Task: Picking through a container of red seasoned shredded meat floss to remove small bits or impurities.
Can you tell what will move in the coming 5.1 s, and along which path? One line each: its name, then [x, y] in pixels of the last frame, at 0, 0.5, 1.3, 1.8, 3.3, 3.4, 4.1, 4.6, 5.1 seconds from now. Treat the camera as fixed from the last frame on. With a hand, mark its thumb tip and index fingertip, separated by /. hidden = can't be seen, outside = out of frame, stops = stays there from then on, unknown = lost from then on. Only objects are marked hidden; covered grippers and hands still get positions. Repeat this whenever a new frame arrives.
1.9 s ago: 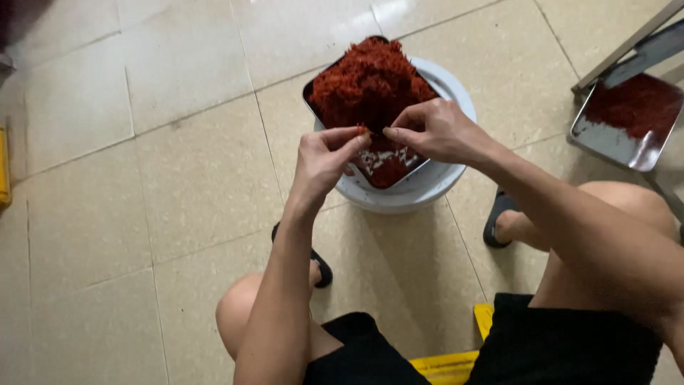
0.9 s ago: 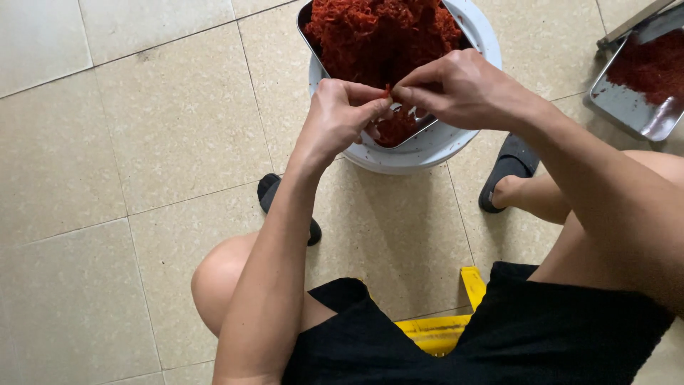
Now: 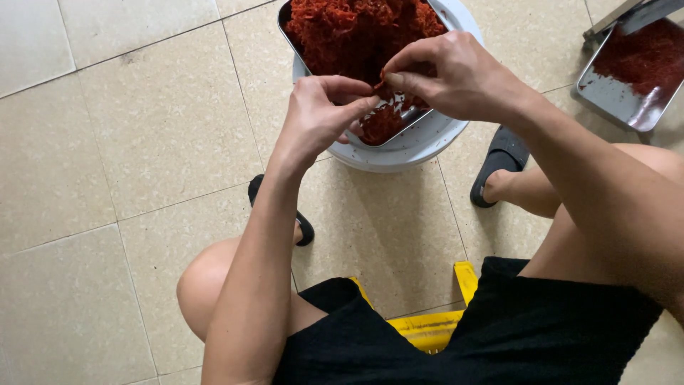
small strand of red meat floss: [381, 83] [378, 81] [374, 73] [374, 67] hidden hidden hidden hidden hidden
left hand: [374, 98]/[371, 91] [370, 81]/[377, 82] [363, 75]/[369, 74] [357, 73]/[363, 73] [363, 105]/[368, 101] [361, 122]/[365, 119] [348, 111]/[357, 106] [369, 71]/[374, 56] [372, 71]/[370, 59]
right hand: [393, 82]/[389, 74] [387, 82]/[386, 73] [392, 69]/[390, 58] [396, 62]/[395, 53] [407, 95]/[395, 87] [401, 100]/[391, 98] [385, 94]/[382, 84] [399, 69]/[392, 58] [400, 62]/[391, 55]

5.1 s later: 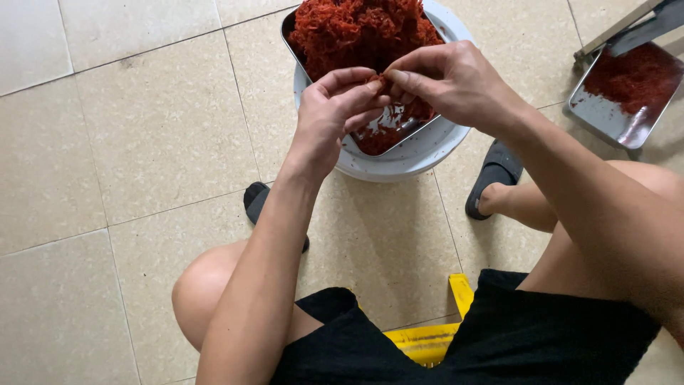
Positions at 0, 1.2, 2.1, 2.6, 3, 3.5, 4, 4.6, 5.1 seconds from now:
small clump of red meat floss: [381, 83] [393, 79] [382, 80] [388, 69] [382, 74] [385, 82] [387, 69] [384, 78] [374, 74]
left hand: [373, 84]/[371, 73] [388, 89]/[393, 84] [381, 89]/[386, 82] [373, 78]/[384, 76] [373, 81]/[381, 82] [387, 94]/[390, 84] [367, 77]/[371, 71] [375, 83]/[381, 80] [363, 74]/[372, 71]
right hand: [400, 77]/[391, 70] [401, 60]/[401, 63] [394, 79]/[394, 75] [401, 72]/[400, 67] [408, 57]/[408, 55] [396, 84]/[391, 72] [417, 47]/[415, 45] [393, 86]/[393, 78] [401, 83]/[400, 74]

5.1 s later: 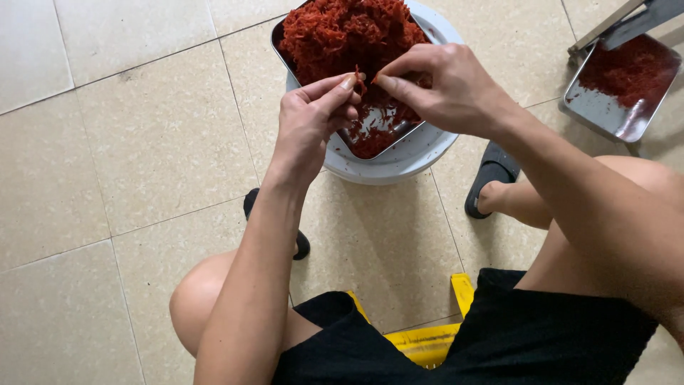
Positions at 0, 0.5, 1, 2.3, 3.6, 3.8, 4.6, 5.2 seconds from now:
left hand: [348, 81]/[358, 77] [335, 75]/[351, 63] [340, 78]/[354, 69] [349, 81]/[351, 78] [355, 87]/[359, 84] [351, 88]/[352, 84] [365, 92]/[366, 85] [361, 88]/[363, 82]
right hand: [386, 88]/[386, 79] [381, 81]/[384, 76] [378, 91]/[372, 78] [394, 57]/[393, 50] [381, 76]/[378, 69] [401, 44]/[392, 40] [379, 87]/[382, 79] [377, 84]/[376, 74]

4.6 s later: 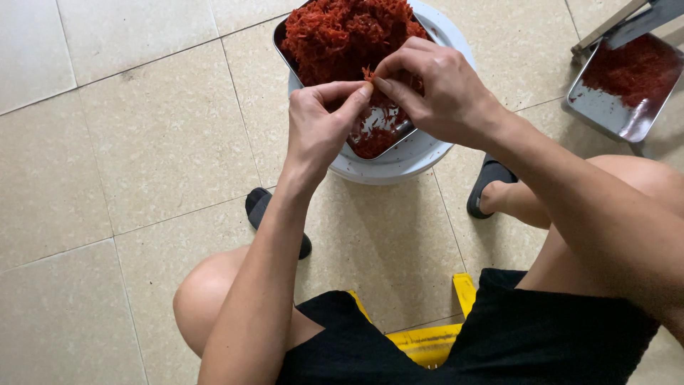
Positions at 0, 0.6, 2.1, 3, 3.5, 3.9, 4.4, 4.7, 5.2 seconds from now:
small clump of red meat floss: [370, 77] [370, 76] [372, 77] [383, 94] [375, 85] [379, 92] [370, 87] [375, 85] [378, 88]
left hand: [368, 90]/[369, 83] [364, 86]/[366, 81] [348, 86]/[361, 76] [372, 96]/[380, 94] [363, 89]/[371, 87] [368, 94]/[376, 91] [357, 88]/[365, 87] [366, 89]/[371, 86] [374, 97]/[377, 94]
right hand: [382, 85]/[385, 77] [380, 82]/[379, 72] [397, 51]/[370, 76] [392, 68]/[390, 79] [410, 48]/[403, 65] [389, 83]/[390, 82] [417, 34]/[409, 43] [389, 91]/[388, 82] [387, 93]/[388, 86]

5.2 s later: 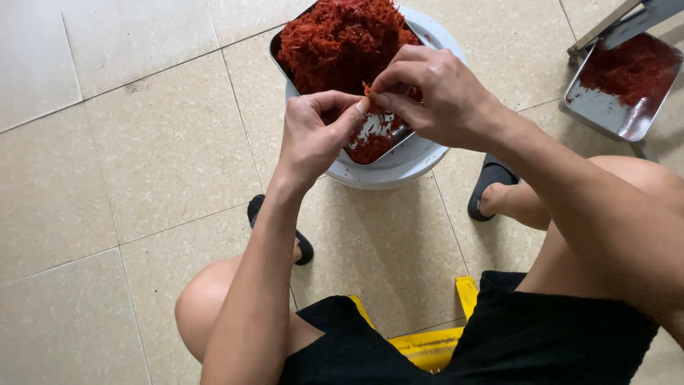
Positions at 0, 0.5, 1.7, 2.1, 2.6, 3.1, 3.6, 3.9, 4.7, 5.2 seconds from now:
small clump of red meat floss: [369, 94] [362, 89] [366, 87] [370, 91] [365, 90] [359, 97] [349, 93] [357, 94] [340, 91] [342, 93]
left hand: [365, 103]/[368, 99] [353, 94]/[357, 91] [357, 93]/[361, 88] [366, 101]/[369, 93] [351, 96]/[360, 93] [342, 97]/[353, 93] [328, 93]/[343, 91] [335, 98]/[349, 92] [321, 88]/[337, 84] [326, 88]/[341, 88]
right hand: [378, 99]/[379, 91] [388, 89]/[387, 81] [381, 89]/[378, 82] [378, 90]/[382, 84] [388, 83]/[387, 76] [371, 95]/[369, 91] [386, 68]/[388, 66] [368, 100]/[366, 92] [371, 111]/[378, 102] [370, 123]/[383, 113]

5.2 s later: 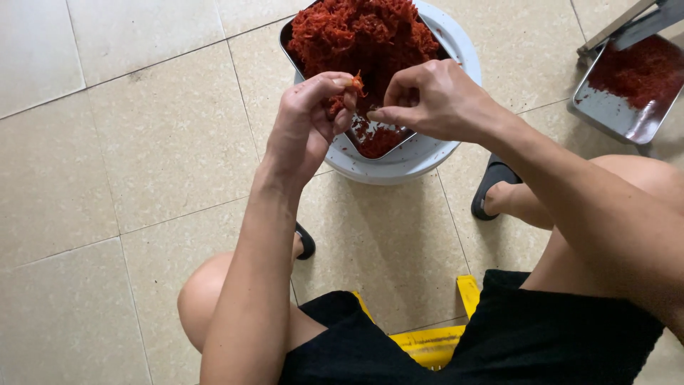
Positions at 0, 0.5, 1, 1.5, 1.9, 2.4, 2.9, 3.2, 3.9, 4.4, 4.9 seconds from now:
small clump of red meat floss: [352, 87] [352, 87] [364, 81] [367, 73] [367, 73] [367, 78] [349, 78] [371, 78] hidden hidden hidden
left hand: [336, 81]/[351, 81] [332, 80]/[345, 79] [330, 71]/[349, 78] [363, 86]/[363, 73] [365, 85]/[365, 74] [367, 89]/[364, 81] [349, 84]/[348, 81] [366, 91]/[367, 84] [360, 116]/[361, 118] [360, 142]/[363, 133] [345, 123]/[351, 118]
right hand: [378, 118]/[392, 109] [382, 85]/[375, 73] [380, 86]/[377, 79] [382, 83]/[381, 76] [381, 84]/[381, 76] [379, 86]/[380, 79] [393, 63]/[396, 55] [384, 82]/[384, 75] [387, 113]/[385, 107] [387, 124]/[375, 113] [379, 122]/[369, 112]

